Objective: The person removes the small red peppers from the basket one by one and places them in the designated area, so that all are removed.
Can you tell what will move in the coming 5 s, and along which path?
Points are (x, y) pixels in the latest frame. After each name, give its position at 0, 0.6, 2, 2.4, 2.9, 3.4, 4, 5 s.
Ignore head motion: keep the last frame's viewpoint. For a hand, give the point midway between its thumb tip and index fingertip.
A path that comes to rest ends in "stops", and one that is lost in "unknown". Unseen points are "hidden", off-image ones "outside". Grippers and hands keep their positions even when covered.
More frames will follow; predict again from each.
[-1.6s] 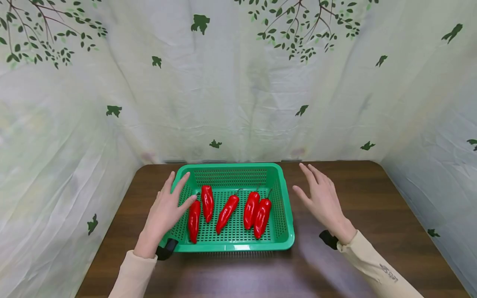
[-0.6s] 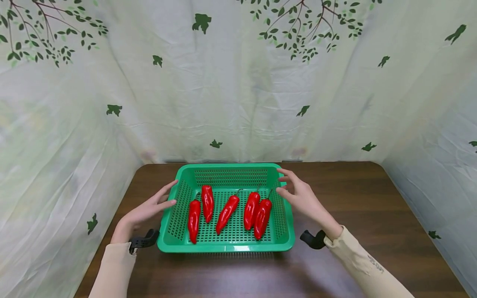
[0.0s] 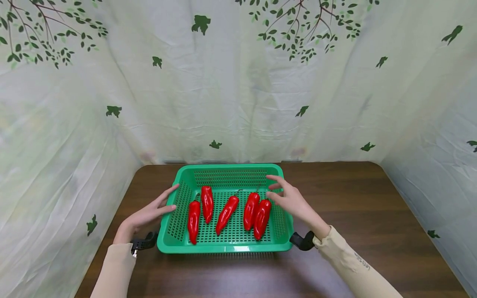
small red pepper: (262, 219) (262, 219) (255, 217) (255, 215) (255, 216) (254, 217) (250, 216) (250, 206)
right hand: (259, 184) (254, 189) (246, 196) (245, 199) (241, 203) (243, 205) (242, 206) (240, 193)

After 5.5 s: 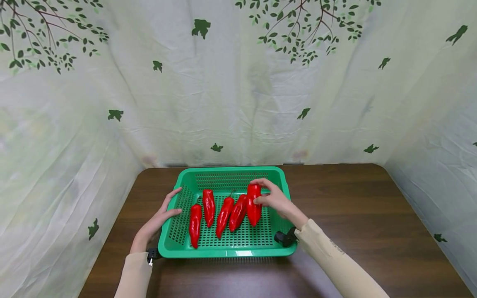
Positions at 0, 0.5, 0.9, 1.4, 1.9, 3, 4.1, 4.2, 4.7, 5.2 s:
small red pepper: (254, 204) (260, 202) (268, 199) (279, 195) (287, 195) (299, 196) (308, 200) (308, 200) (308, 202) (308, 204)
right hand: (245, 191) (252, 187) (260, 184) (271, 181) (280, 180) (293, 181) (302, 186) (302, 186) (302, 189) (301, 192)

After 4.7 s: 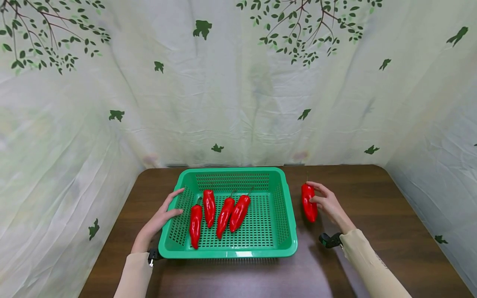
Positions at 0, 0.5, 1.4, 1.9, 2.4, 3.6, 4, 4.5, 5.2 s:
right hand: (302, 190) (301, 192) (297, 195) (300, 193) (304, 191) (286, 180) (280, 179) (266, 180) (251, 183)

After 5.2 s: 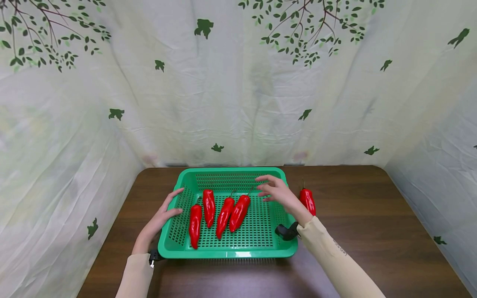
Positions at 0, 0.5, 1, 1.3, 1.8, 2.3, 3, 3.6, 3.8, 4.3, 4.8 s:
small red pepper: (239, 213) (239, 213) (239, 213) (239, 213) (239, 213) (238, 214) (236, 215) (234, 213) (235, 211) (236, 207) (238, 203)
right hand: (251, 183) (244, 188) (240, 194) (238, 196) (235, 199) (233, 201) (232, 201) (228, 199) (228, 197) (227, 192) (229, 189)

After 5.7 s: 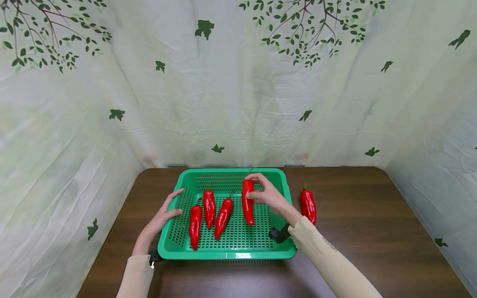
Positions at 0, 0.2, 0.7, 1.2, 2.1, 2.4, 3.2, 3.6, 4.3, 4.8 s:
small red pepper: (247, 202) (251, 201) (260, 198) (269, 196) (284, 194) (290, 195) (302, 198) (307, 199) (319, 204) (322, 206)
right hand: (239, 186) (243, 185) (252, 182) (261, 179) (277, 178) (284, 179) (297, 181) (302, 183) (313, 188) (315, 190)

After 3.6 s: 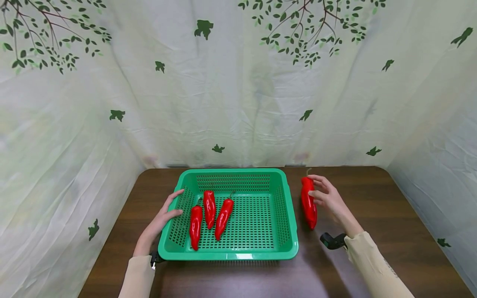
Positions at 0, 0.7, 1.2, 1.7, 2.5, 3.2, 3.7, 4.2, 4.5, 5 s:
small red pepper: (308, 199) (320, 204) (322, 206) stops
right hand: (303, 183) (314, 188) (316, 190) (315, 193) (314, 194) (316, 188) (301, 182) (282, 180) (269, 180) (251, 184)

